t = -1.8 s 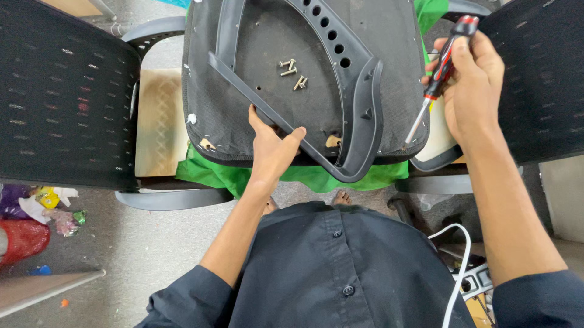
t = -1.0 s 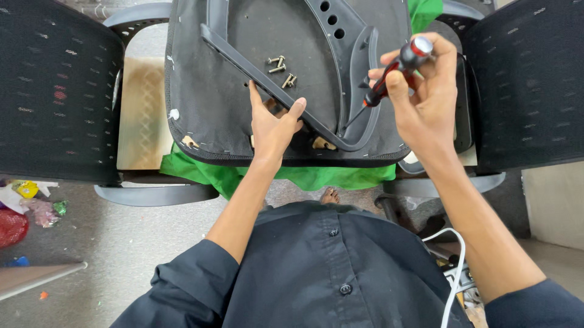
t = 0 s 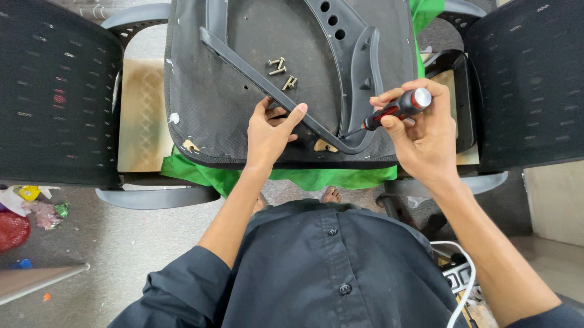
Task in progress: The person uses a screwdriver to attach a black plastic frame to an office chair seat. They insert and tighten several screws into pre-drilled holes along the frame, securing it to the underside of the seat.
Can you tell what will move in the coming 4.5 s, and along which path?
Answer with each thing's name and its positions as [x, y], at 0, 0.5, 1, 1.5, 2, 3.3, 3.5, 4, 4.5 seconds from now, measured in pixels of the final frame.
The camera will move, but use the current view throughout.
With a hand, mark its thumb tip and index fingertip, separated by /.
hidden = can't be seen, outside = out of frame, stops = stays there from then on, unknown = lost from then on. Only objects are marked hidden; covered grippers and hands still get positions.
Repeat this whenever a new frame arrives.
red and black screwdriver: [383, 116] [397, 128] [391, 130] [386, 135] [392, 124] [391, 127] [390, 129] [381, 140] [385, 131]
left hand: [304, 107]/[275, 97] [315, 109]/[242, 81] [315, 114]/[314, 111] [316, 115]/[315, 115] stops
right hand: [381, 115]/[405, 90] [397, 135]/[397, 118] [384, 137]/[390, 128] [393, 142]/[376, 128] [375, 139]/[386, 107] [384, 124]/[396, 107] [388, 132]/[388, 118] [384, 155]/[354, 127] [376, 138]/[382, 124]

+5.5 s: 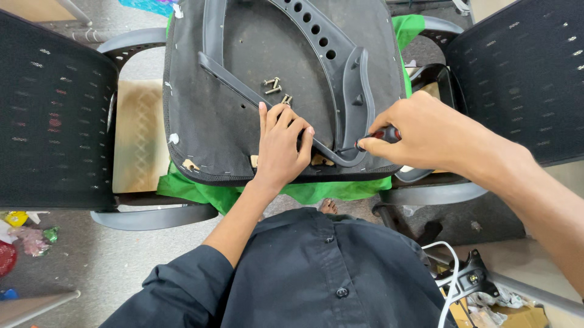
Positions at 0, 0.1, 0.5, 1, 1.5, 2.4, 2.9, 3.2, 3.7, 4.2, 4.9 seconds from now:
right hand: [362, 146]/[372, 134] [364, 147]/[369, 134] [380, 151]/[357, 129] [370, 147]/[389, 144] [375, 160]/[363, 136] [384, 159]/[367, 138] [363, 145]/[375, 133] [371, 154]/[360, 134] [367, 133]/[389, 144] [371, 155]/[362, 132] [367, 140]/[386, 140]

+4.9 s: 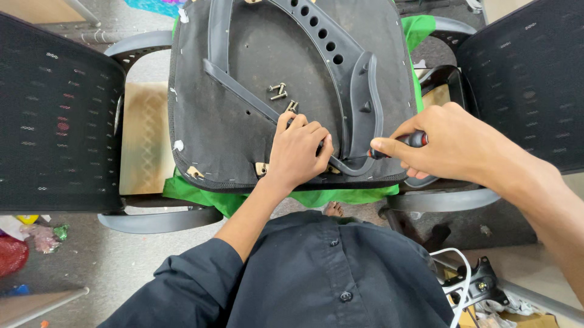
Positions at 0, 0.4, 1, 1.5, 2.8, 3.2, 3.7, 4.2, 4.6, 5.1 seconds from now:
right hand: [378, 148]/[397, 148] [383, 172]/[373, 143] [379, 163]/[377, 140] [380, 169]/[396, 135] [374, 163]/[375, 139] [381, 171]/[366, 138] [386, 154]/[392, 141] [377, 163]/[382, 136] [384, 147]/[390, 139] [374, 159]/[384, 136]

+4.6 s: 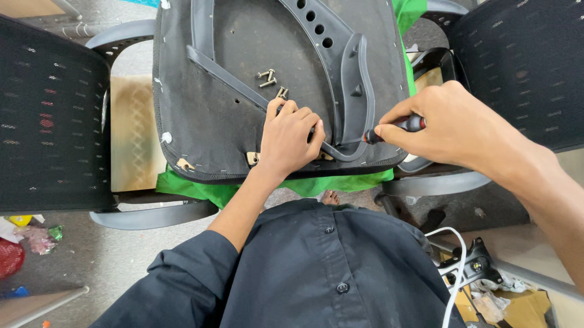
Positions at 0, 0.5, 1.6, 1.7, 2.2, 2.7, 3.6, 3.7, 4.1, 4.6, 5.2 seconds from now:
red and black screwdriver: [383, 131] [382, 128] [383, 131] [383, 131] [384, 130] [386, 126] [388, 128] [388, 127] [395, 120] [419, 108] [418, 116]
left hand: [321, 124]/[312, 128] [321, 123]/[313, 128] [320, 123]/[312, 128] [320, 123]/[312, 128] [320, 124]/[311, 129] [320, 123]/[311, 128] [320, 123]/[311, 129] [320, 124]/[311, 129] [319, 123]/[312, 129] [335, 142]/[332, 137] [335, 141]/[337, 128]
right hand: [379, 130]/[385, 122] [369, 143]/[379, 120] [382, 133]/[387, 128] [372, 136]/[378, 122] [372, 140]/[375, 110] [388, 134]/[381, 111] [394, 135]/[384, 104] [396, 136]/[386, 104] [399, 129]/[394, 98] [423, 113]/[428, 87] [421, 123]/[426, 97]

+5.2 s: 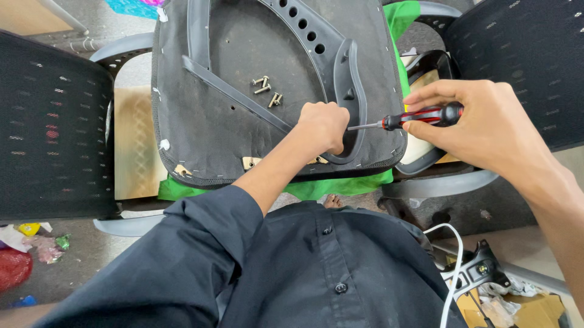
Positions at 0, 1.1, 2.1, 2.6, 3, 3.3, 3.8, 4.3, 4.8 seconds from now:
red and black screwdriver: [407, 119] [402, 117] [379, 93] [366, 99] [387, 98] [406, 103] [388, 100] [381, 101] [371, 101]
black plastic armrest frame: [325, 67] [321, 69] [319, 72] [314, 79] [329, 82] [341, 82] [332, 78] stops
left hand: [330, 146]/[332, 133] [320, 137]/[311, 123] [327, 134]/[318, 128] [322, 136]/[308, 141] [345, 140]/[330, 142] [360, 137]/[347, 139] [348, 139]/[333, 141] [350, 138]/[333, 135] [350, 139]/[334, 135]
right hand: [410, 126]/[413, 101] [403, 124]/[406, 103] [378, 92]/[385, 80] [367, 99]/[371, 84] [388, 98]/[391, 85] [406, 101]/[412, 90] [387, 98]/[393, 87] [389, 114]/[376, 96] [400, 92]/[370, 102]

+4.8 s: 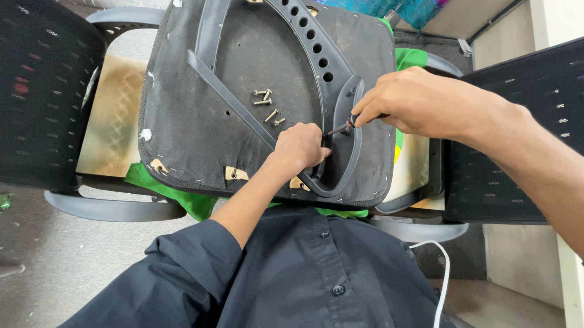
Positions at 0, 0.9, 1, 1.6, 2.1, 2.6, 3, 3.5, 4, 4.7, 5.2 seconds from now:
red and black screwdriver: [358, 119] [361, 115] [363, 116] [359, 118] [364, 109] [358, 117] [359, 111] [362, 101] [356, 99] [361, 107] [331, 108]
black plastic armrest frame: [328, 94] [328, 93] [329, 92] [327, 94] [325, 94] [325, 94] [326, 94] [327, 93] [327, 94] [328, 93] [330, 81]
left hand: [329, 154]/[315, 147] [329, 152]/[315, 146] [330, 152]/[314, 146] [328, 151]/[314, 146] [326, 151]/[311, 153] [325, 151]/[311, 154] [326, 150]/[312, 153] [326, 151]/[312, 153] [326, 150]/[312, 152] [327, 150]/[313, 153] [323, 124]/[331, 98]
right hand: [385, 117]/[357, 119] [366, 127]/[361, 110] [367, 125]/[356, 106] [391, 117]/[352, 117] [358, 114]/[372, 104] [364, 130]/[346, 116] [363, 125]/[341, 95] [357, 107]/[369, 87] [353, 110]/[355, 91] [377, 114]/[349, 92] [324, 126]/[309, 92]

